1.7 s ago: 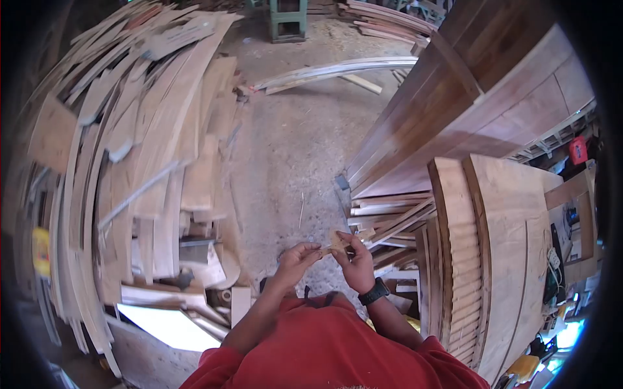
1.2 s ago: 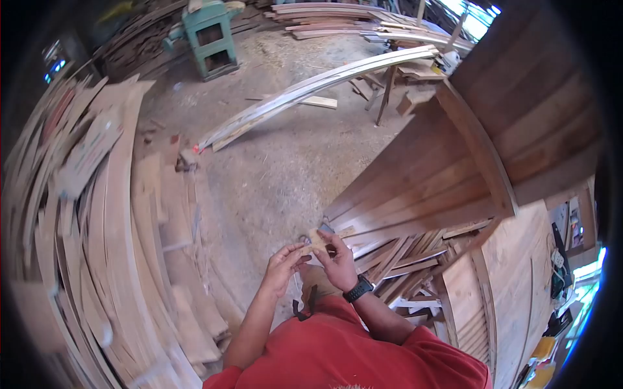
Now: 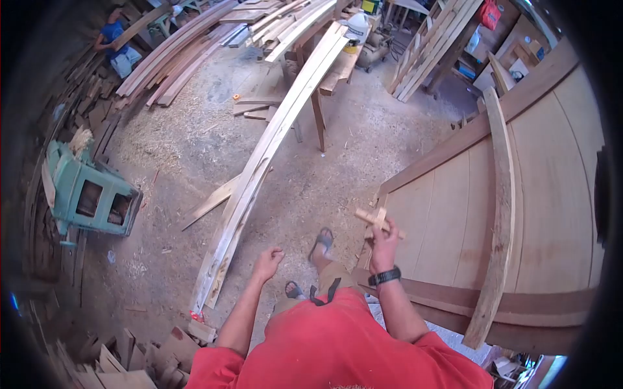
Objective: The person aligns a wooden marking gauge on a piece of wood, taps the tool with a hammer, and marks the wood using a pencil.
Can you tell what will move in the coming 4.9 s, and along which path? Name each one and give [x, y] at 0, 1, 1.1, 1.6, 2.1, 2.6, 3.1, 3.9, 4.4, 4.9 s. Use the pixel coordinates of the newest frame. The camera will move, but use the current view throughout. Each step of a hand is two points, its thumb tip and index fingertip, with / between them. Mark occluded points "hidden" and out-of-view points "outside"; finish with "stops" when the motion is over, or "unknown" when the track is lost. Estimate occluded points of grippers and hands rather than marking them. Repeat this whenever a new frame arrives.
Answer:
wooden cross-shaped marking gauge: [378, 221] [354, 54] [352, 50] [349, 40] [349, 40] [349, 42] [347, 40] [346, 46] [346, 46] [348, 40]
left hand: [281, 252]/[278, 248] [317, 75]/[315, 74] [320, 64]/[317, 60] [332, 50]/[326, 40] [332, 50]/[327, 40] [332, 50]/[327, 40] [331, 39]/[327, 35] [343, 45]/[341, 47] [341, 49]/[340, 51] [336, 37]/[334, 35]
right hand: [374, 226]/[383, 217] [350, 55]/[358, 52] [349, 50]/[357, 48] [346, 40]/[353, 40] [346, 40]/[353, 40] [347, 41]/[353, 41] [347, 40]/[362, 38] [352, 50]/[363, 47] [346, 43]/[352, 45] [345, 41]/[352, 42]

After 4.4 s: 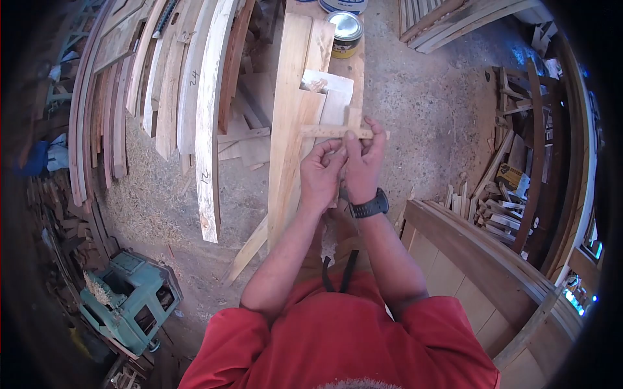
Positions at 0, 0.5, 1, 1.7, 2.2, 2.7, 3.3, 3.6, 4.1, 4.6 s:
wooden cross-shaped marking gauge: [350, 132] [354, 113] stops
left hand: [341, 151]/[337, 142] [316, 110]/[306, 94] [313, 107]/[307, 93] [308, 105]/[305, 91] [298, 107]/[285, 89] [300, 105]/[286, 89] [303, 105]/[289, 89] stops
right hand: [353, 136]/[367, 118] [346, 117]/[365, 105] [344, 115]/[367, 102] [341, 112]/[368, 94] stops

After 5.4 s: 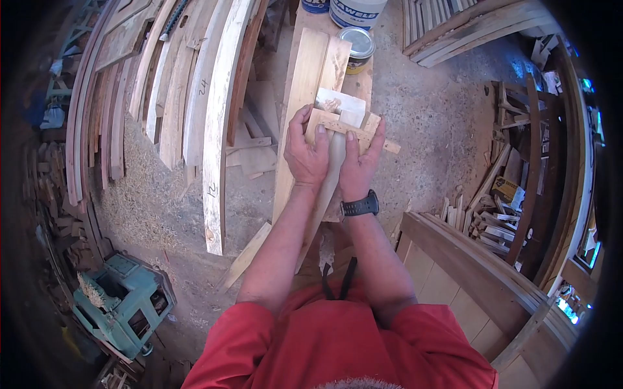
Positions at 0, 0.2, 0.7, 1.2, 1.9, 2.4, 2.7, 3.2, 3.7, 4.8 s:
wooden cross-shaped marking gauge: [366, 136] [365, 135] [366, 136] [366, 136] [366, 136] [364, 140] [363, 144] [367, 133] [368, 133] [404, 195]
right hand: [351, 135]/[380, 120] [352, 135]/[380, 120] [352, 135]/[381, 118] [352, 135]/[381, 118] [352, 134]/[381, 117] [350, 137]/[380, 121] [349, 141]/[380, 124] [353, 132]/[381, 116] [353, 132]/[382, 115] [397, 191]/[411, 179]

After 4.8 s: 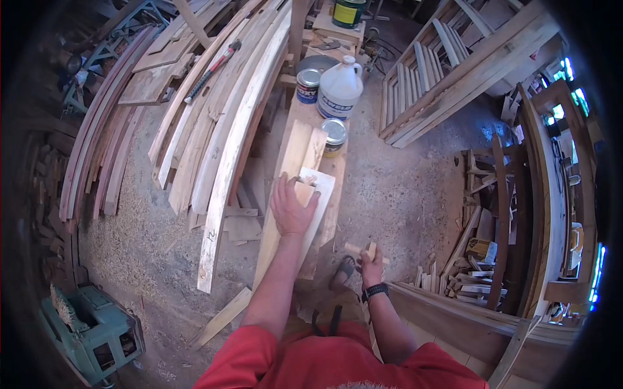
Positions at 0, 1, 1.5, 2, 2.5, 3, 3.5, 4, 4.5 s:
wooden cross-shaped marking gauge: [369, 254] [424, 279] [438, 269] [438, 262] [428, 227] [384, 232] [297, 344] [245, 367] [177, 374]
left hand: [312, 194]/[292, 177] [302, 187]/[281, 180] [347, 188]/[331, 169] [413, 226]/[408, 219] [332, 291]/[331, 293] [359, 331]/[361, 328] [345, 377]/[346, 374] outside outside
right hand: [362, 250]/[375, 241] [416, 276]/[425, 271] [437, 266]/[442, 267] [437, 261]/[438, 262] [426, 227]/[429, 216] [381, 240]/[374, 231] [302, 351]/[284, 341] [249, 373]/[235, 364] [173, 374]/[172, 368]

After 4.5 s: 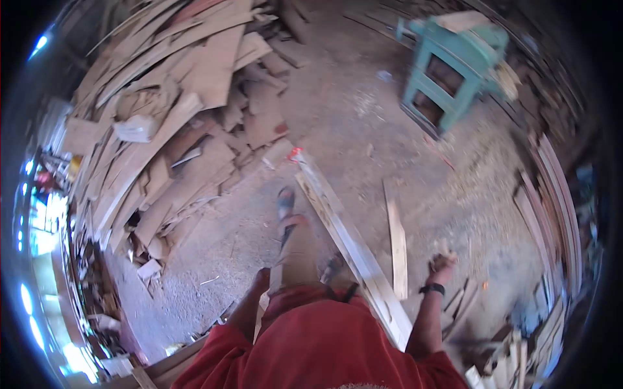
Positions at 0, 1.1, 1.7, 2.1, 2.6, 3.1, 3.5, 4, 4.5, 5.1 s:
wooden cross-shaped marking gauge: [443, 251] [544, 170] [539, 171] [548, 182] [567, 209] [584, 204] [579, 233] [578, 250] [585, 252] [577, 259]
left hand: [274, 272]/[277, 274] [373, 119]/[369, 122] [475, 121]/[473, 138] [535, 136]/[538, 155] [517, 162]/[514, 162] [515, 144]/[511, 143] [541, 177]/[537, 177] [554, 201]/[550, 200] [564, 203]/[561, 202] [569, 215]/[566, 214]
right hand: [450, 258]/[450, 253] [551, 180]/[548, 172] [546, 181]/[542, 170] [554, 189]/[551, 182] [568, 204]/[569, 217] [580, 203]/[589, 210] [581, 231]/[579, 239] [579, 254]/[579, 252] [586, 256]/[586, 251] [577, 262]/[577, 258]

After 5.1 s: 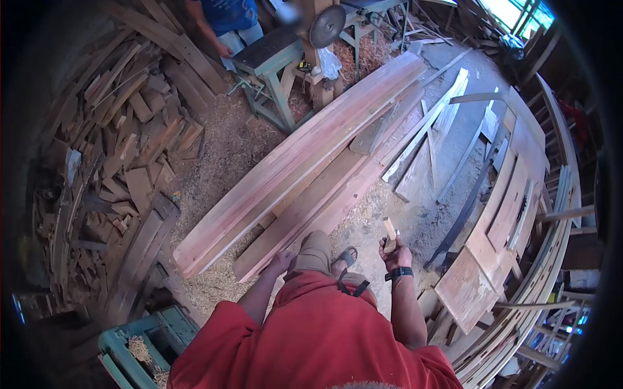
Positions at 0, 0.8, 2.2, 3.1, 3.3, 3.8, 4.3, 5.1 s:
wooden cross-shaped marking gauge: [390, 238] [379, 218] [336, 107] [369, 166] [366, 171] [365, 178] [363, 170] [365, 175]
black and yellow tape measure: [305, 67] [305, 67] [335, 124] [374, 175] [371, 178] [370, 181] [368, 172] [370, 180]
left hand: [295, 253]/[292, 257] [303, 81]/[299, 69] [333, 119]/[321, 116] [301, 97]/[301, 98] [299, 79]/[299, 80] [304, 68]/[302, 67] [303, 72]/[300, 69] [289, 66]/[289, 67]
right hand: [398, 236]/[388, 235] [387, 215]/[379, 216] [340, 104]/[329, 109] [374, 163]/[366, 169] [373, 167]/[365, 173] [371, 174]/[361, 180] [369, 168]/[360, 170] [370, 172]/[362, 175]

